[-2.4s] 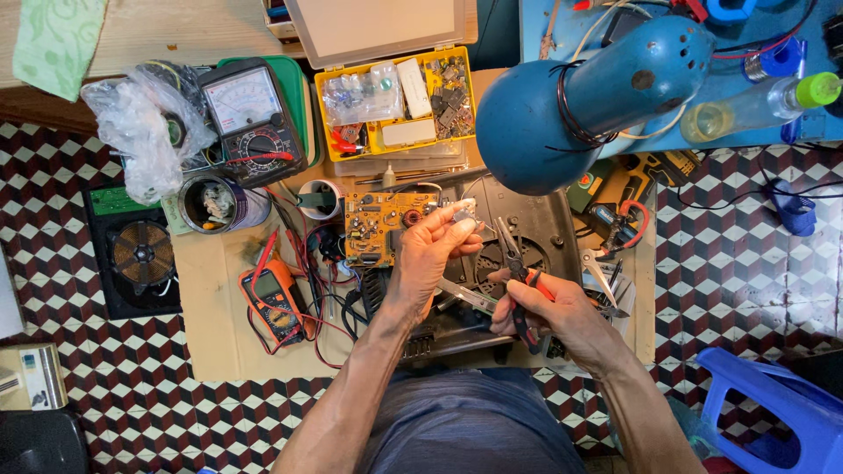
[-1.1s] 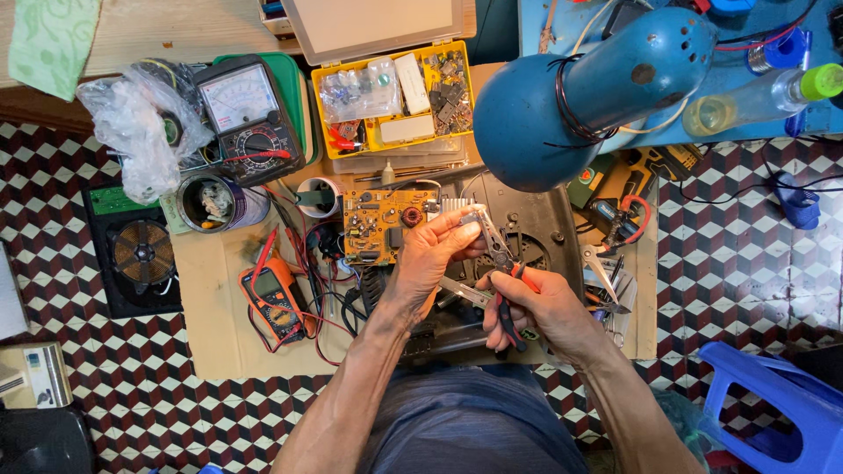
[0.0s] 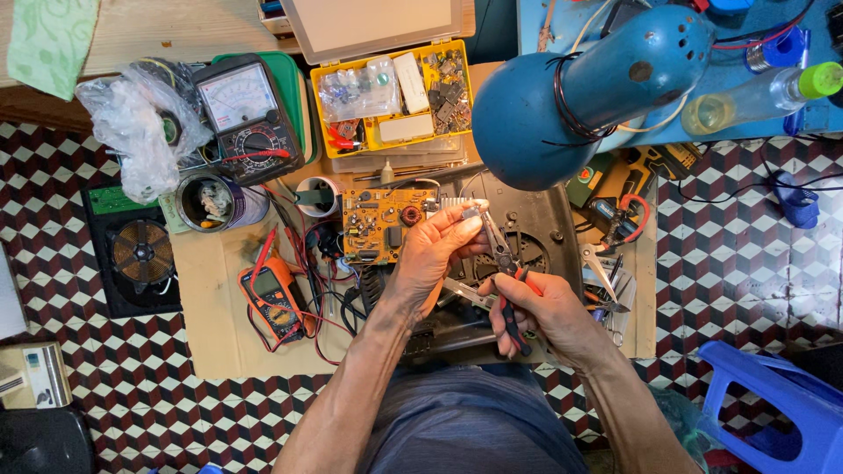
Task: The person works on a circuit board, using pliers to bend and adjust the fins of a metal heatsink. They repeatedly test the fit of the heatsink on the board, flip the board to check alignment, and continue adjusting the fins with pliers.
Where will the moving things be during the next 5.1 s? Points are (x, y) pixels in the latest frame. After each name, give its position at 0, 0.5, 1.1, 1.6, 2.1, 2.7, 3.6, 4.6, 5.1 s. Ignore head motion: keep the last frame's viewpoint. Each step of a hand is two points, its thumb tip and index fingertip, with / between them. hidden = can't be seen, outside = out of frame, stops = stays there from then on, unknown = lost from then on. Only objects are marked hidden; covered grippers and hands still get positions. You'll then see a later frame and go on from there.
right hand: (506, 278)/(485, 294) (507, 283)/(487, 296) (511, 287)/(495, 306) (508, 286)/(495, 307) (506, 287)/(496, 306) (509, 283)/(488, 279) (509, 275)/(496, 294) (507, 275)/(487, 289) (508, 274)/(497, 294)

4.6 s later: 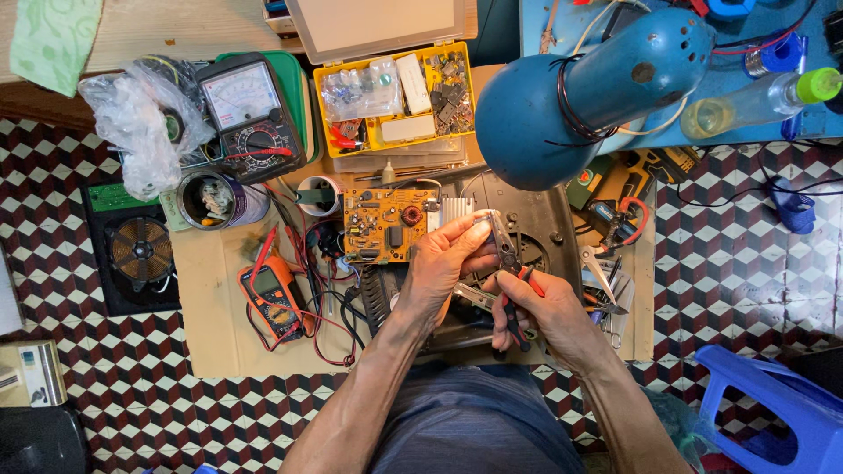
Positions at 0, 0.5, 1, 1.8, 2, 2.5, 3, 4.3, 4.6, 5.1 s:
red and black needle-nose pliers: (514, 270) (515, 270) (549, 266) (534, 228) stops
small black transistor: (482, 219) (485, 219) (472, 216) (467, 216) (466, 222) (471, 250) (434, 256) (431, 242) (436, 237) (435, 236)
left hand: (481, 228)/(495, 215) (484, 228)/(497, 212) (474, 225)/(478, 204) (467, 227)/(473, 202) (466, 232)/(471, 206) (469, 264)/(452, 229) (432, 279)/(416, 250) (421, 265)/(423, 261) (423, 261)/(426, 260) (414, 262)/(425, 261)
right hand: (508, 276)/(488, 290) (509, 275)/(497, 295) (535, 275)/(531, 294) (526, 244)/(552, 215) (522, 245)/(535, 230) (490, 256)/(488, 245) (446, 265)/(452, 246) (442, 251)/(434, 223) stops

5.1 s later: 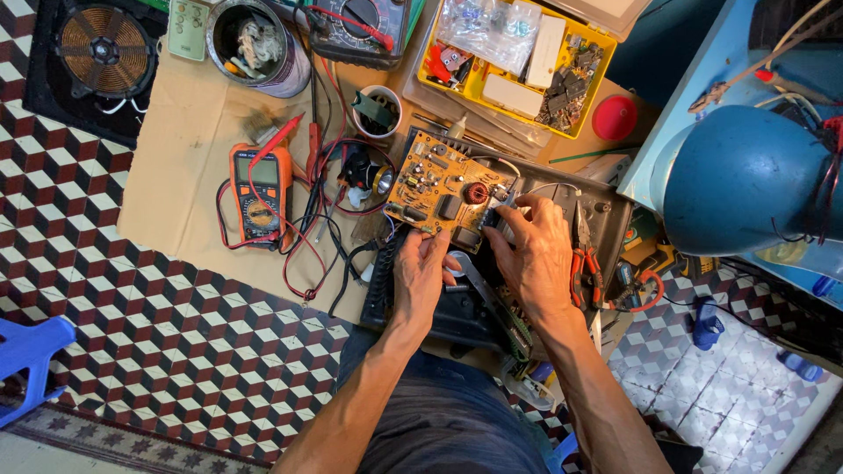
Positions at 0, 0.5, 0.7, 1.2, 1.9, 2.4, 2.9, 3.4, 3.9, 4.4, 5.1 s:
orange and green circuit board with finned heatsink: (456, 192) (457, 192) (461, 193) (472, 191) (467, 196) (453, 205) (439, 200) (444, 256) (439, 260) stops
left hand: (445, 230)/(448, 233) (448, 231)/(453, 234) (451, 232)/(457, 233) (463, 240)/(463, 243) (459, 236)/(462, 238) (443, 234)/(451, 236) (410, 215)/(439, 223) (401, 270)/(400, 274) (464, 316)/(444, 257) (468, 327)/(467, 273) (469, 325)/(455, 264)
right hand: (487, 233)/(499, 208) (492, 239)/(502, 207) (494, 247)/(498, 216) (498, 254)/(504, 217) (496, 266)/(507, 218) (504, 243)/(500, 219) (498, 247)/(501, 225) (494, 261)/(493, 255) (489, 264)/(485, 264) stops

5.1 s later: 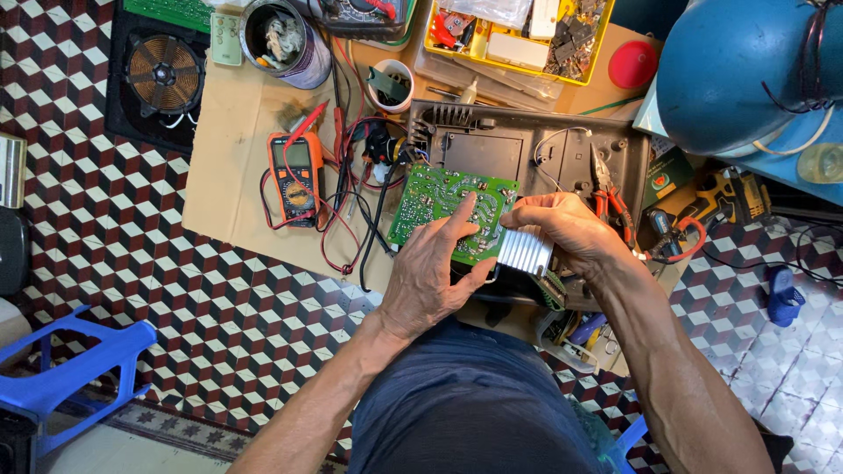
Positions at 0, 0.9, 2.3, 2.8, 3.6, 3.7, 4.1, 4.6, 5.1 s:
orange and green circuit board with finned heatsink: (465, 219) (462, 217) (460, 225) (461, 222) (455, 189) (461, 184) (468, 167) (476, 173) (477, 168)
left hand: (493, 266)/(469, 196) (497, 265)/(495, 200) (495, 260)/(478, 191) (483, 234)/(464, 174) (444, 185)/(476, 193) (460, 194)/(480, 193) (472, 214)/(486, 203) (484, 214)/(490, 195) (489, 211)/(489, 187)
right hand: (512, 221)/(510, 223) (508, 222)/(504, 223) (502, 230)/(501, 232) (506, 226)/(507, 232) (500, 241)/(497, 204) (505, 232)/(494, 195) (505, 237)/(500, 200) (532, 204)/(540, 186) (518, 208)/(530, 187)

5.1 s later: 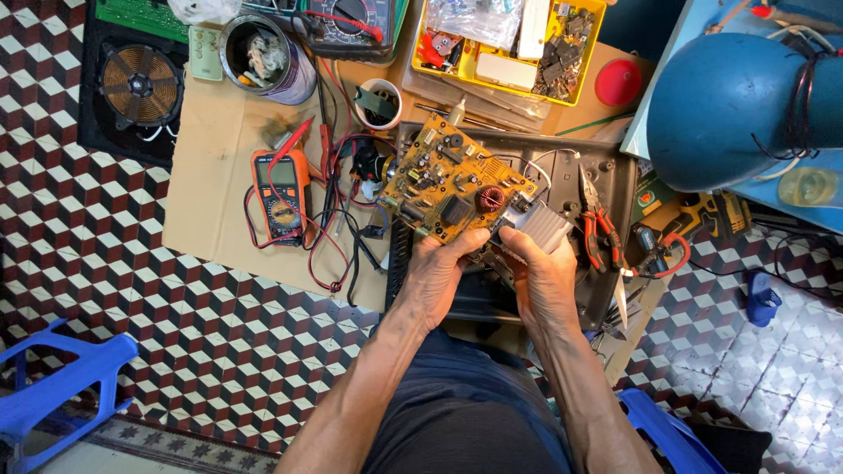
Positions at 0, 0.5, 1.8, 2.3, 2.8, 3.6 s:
left hand: (479, 235)/(479, 209) (485, 235)/(485, 213) (487, 242)/(485, 221) (483, 240)/(482, 222) (489, 238)/(491, 222) (480, 230)/(485, 226)
right hand: (509, 232)/(521, 207) (512, 231)/(539, 212) (514, 238)/(541, 222) (511, 240)/(540, 224) (514, 238)/(541, 220) (520, 237)/(541, 216)

